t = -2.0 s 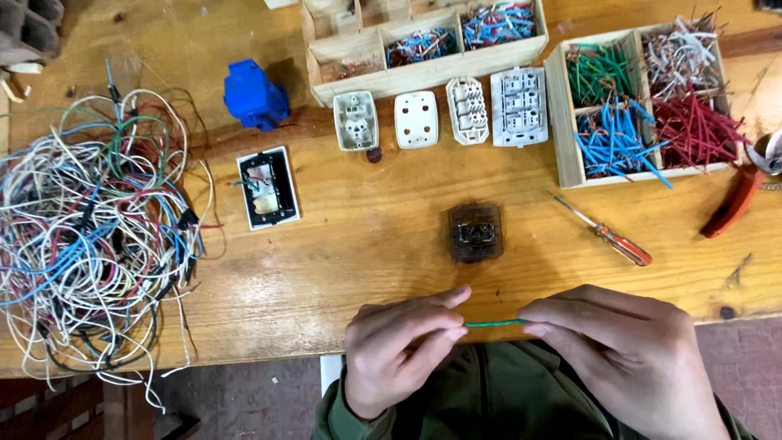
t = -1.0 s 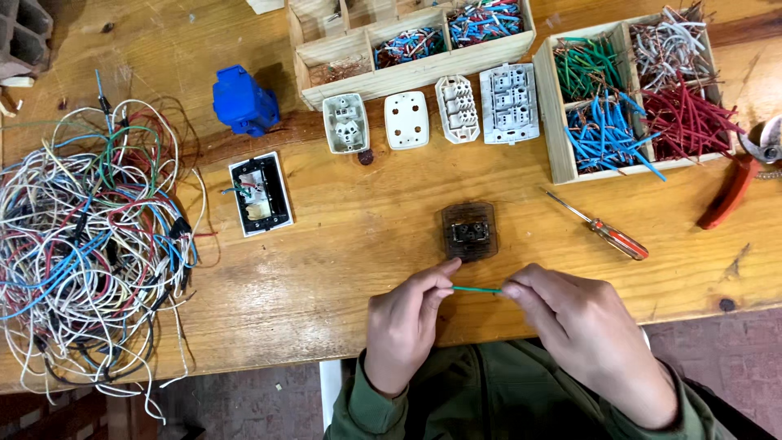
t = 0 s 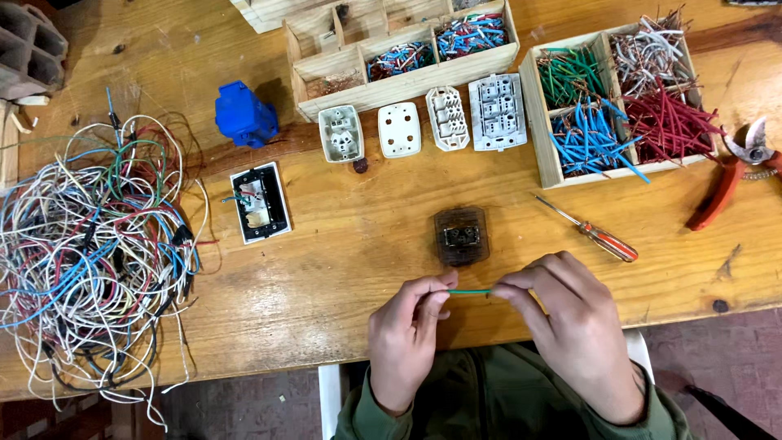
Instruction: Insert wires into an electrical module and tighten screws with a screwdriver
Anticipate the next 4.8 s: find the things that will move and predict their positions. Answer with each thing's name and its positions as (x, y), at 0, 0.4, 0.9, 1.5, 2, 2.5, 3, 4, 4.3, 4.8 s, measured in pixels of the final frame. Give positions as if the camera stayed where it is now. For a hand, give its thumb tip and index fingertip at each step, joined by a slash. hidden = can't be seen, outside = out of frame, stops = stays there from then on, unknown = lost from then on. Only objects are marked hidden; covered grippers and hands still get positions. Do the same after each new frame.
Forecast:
short green wire: (479, 291) (482, 287) (477, 288) (482, 288) (479, 284) (484, 274) (488, 277) (488, 282) stops
left hand: (439, 294)/(443, 288) (436, 292)/(441, 284) (437, 294)/(444, 285) (448, 296)/(449, 281) (440, 285)/(443, 282) (442, 278)/(445, 275) (445, 280)/(448, 279) (447, 283)/(443, 262) (446, 283)/(450, 283) (457, 286)/(458, 285)
right hand: (499, 292)/(501, 285) (493, 287)/(495, 284) (496, 281)/(511, 300) (507, 278)/(524, 311) (498, 287)/(497, 283) (504, 272)/(529, 291) (513, 270)/(531, 288) (506, 276)/(520, 297) (499, 281)/(515, 302) (503, 285)/(524, 296)

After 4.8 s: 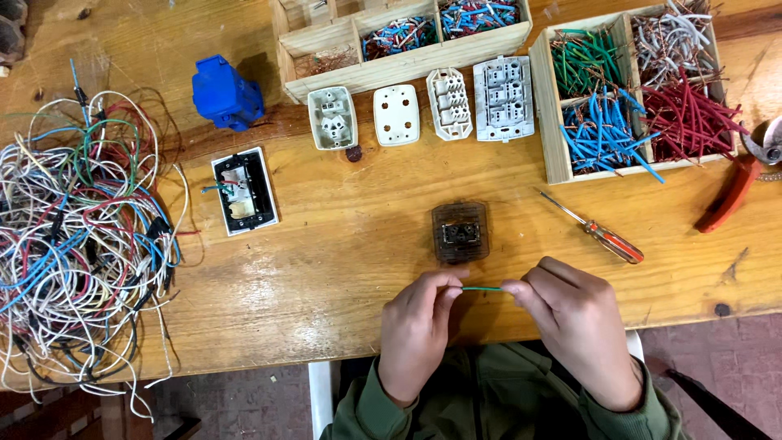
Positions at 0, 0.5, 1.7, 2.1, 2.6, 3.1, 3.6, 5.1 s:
short green wire: (487, 288) (486, 277) (505, 229) (487, 231) (478, 232) (479, 228) (493, 221) (416, 284)
dark translucent electrical module: (461, 232) (461, 232) (446, 223) (442, 223) (437, 223) (438, 223) (439, 223) (442, 233)
left hand: (456, 287)/(457, 285) (446, 280)/(447, 278) (447, 238)/(441, 218) (447, 239)/(441, 217) (440, 239)/(427, 208) (445, 242)/(430, 211) (452, 244)/(430, 212) (425, 283)/(431, 284)
right hand: (505, 287)/(526, 298) (513, 279)/(517, 275) (487, 235)/(491, 237) (468, 236)/(467, 233) (459, 236)/(457, 233) (462, 232)/(460, 229) (486, 237)/(483, 231) (451, 293)/(453, 292)

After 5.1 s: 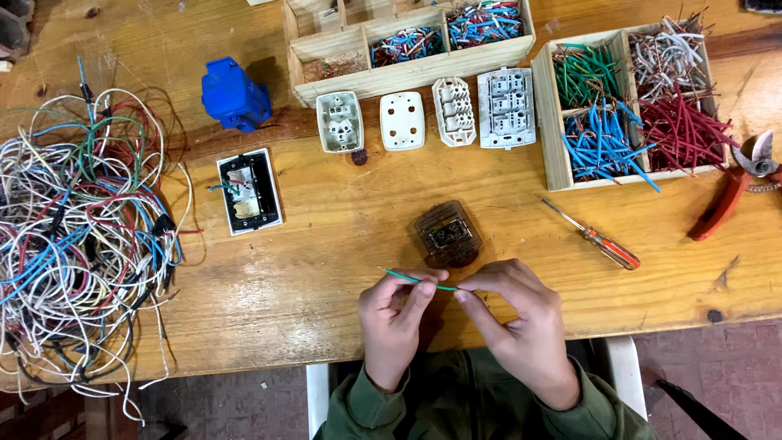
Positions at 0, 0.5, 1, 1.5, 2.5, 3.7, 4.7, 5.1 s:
short green wire: (423, 282) (415, 289) (425, 282) (432, 281) (429, 287) (436, 287) (485, 241) (482, 241)
left hand: (431, 282)/(436, 283) (428, 279)/(429, 294) (444, 285)/(445, 281) (443, 281)/(461, 276) (450, 284)/(459, 284) (450, 284)/(454, 277) (445, 248)/(429, 223) (446, 249)/(428, 221)
right hand: (457, 291)/(459, 291) (453, 299)/(453, 296) (466, 288)/(467, 289) (473, 285)/(470, 283) (476, 281)/(472, 283) (480, 278)/(476, 282) (468, 243)/(462, 240) (466, 241)/(463, 234)

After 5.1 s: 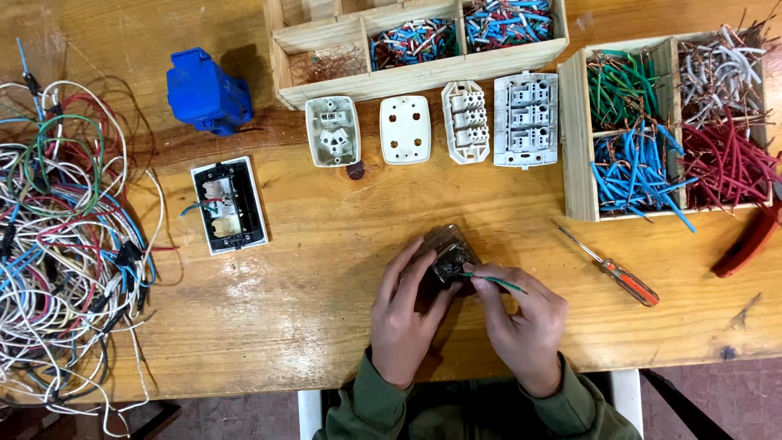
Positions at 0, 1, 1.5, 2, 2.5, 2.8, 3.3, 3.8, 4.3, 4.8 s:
short green wire: (495, 280) (489, 279) (484, 275) (478, 275) (461, 272) (453, 281) (444, 268) (435, 246) (442, 243) (431, 236)
orange-handled screwdriver: (610, 268) (610, 268) (610, 268) (610, 268) (610, 268) (610, 268) (595, 313) (509, 340) (495, 322) (498, 319)
left hand: (453, 284)/(435, 254) (453, 286)/(433, 254) (452, 284)/(432, 254) (450, 283)/(428, 251) (452, 281)/(423, 247) (467, 305)/(403, 243) (461, 295)/(439, 252) (456, 290)/(437, 244) (454, 288)/(430, 243) (452, 284)/(426, 241)
right hand: (476, 277)/(473, 270) (473, 276)/(469, 271) (472, 274)/(469, 267) (470, 273)/(464, 267) (470, 282)/(478, 270) (606, 280)/(647, 257) (621, 331)/(611, 316) (504, 348)/(514, 335) (495, 328)/(505, 320) (525, 362)/(505, 334)

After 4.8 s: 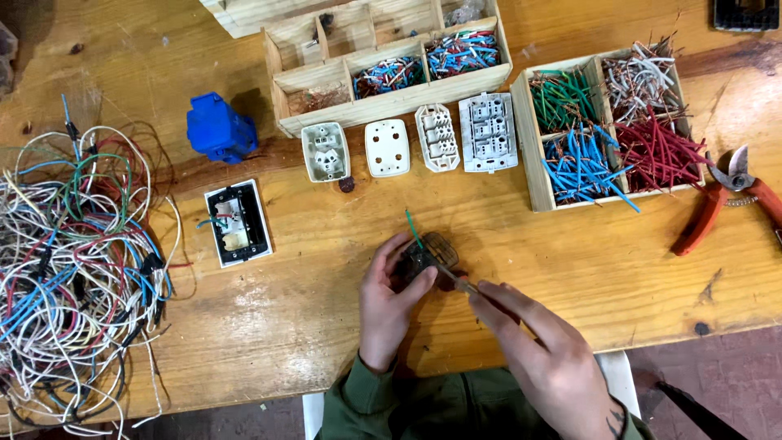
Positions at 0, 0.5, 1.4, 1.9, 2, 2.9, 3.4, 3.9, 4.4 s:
left hand: (434, 269)/(409, 234) (432, 268)/(411, 234) (437, 270)/(413, 236) (437, 269)/(413, 234) (434, 268)/(412, 235) (438, 270)/(412, 233) (437, 268)/(407, 234) (434, 263)/(394, 228) (435, 264)/(390, 227)
right hand: (497, 324)/(476, 298) (487, 314)/(466, 288) (490, 317)/(470, 287) (484, 320)/(518, 289) (491, 323)/(478, 305) (480, 296)/(516, 332) (467, 310)/(496, 294) (476, 306)/(478, 274) (478, 309)/(484, 283)

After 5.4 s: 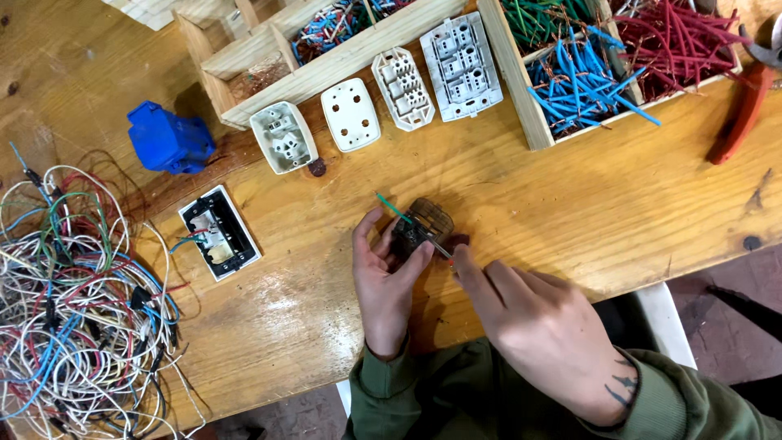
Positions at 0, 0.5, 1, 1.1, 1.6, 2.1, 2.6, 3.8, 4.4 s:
short green wire: (395, 210) (396, 212) (396, 211) (400, 212) (417, 214) (407, 213) (426, 220) (396, 195) (396, 195)
dark translucent electrical module: (420, 229) (423, 228) (422, 228) (424, 227) (424, 225) (420, 224) (426, 228) (405, 196) (405, 196)
orange-handled screwdriver: (458, 263) (461, 258) (459, 252) (458, 249) (471, 247) (455, 244) (484, 255) (524, 163) (524, 163)
left hand: (429, 244)/(386, 211) (430, 246)/(386, 226) (432, 244)/(376, 217) (433, 246)/(381, 222) (441, 244)/(390, 241) (434, 242)/(381, 237) (450, 244)/(385, 228) (531, 209)/(512, 213) (633, 126)/(616, 117)
right hand: (501, 284)/(463, 249) (455, 276)/(473, 270) (485, 272)/(454, 246) (489, 271)/(455, 245) (476, 247)/(461, 256) (487, 259)/(449, 236) (486, 259)/(471, 275) (693, 65)/(709, 50) (761, 16)/(775, 13)

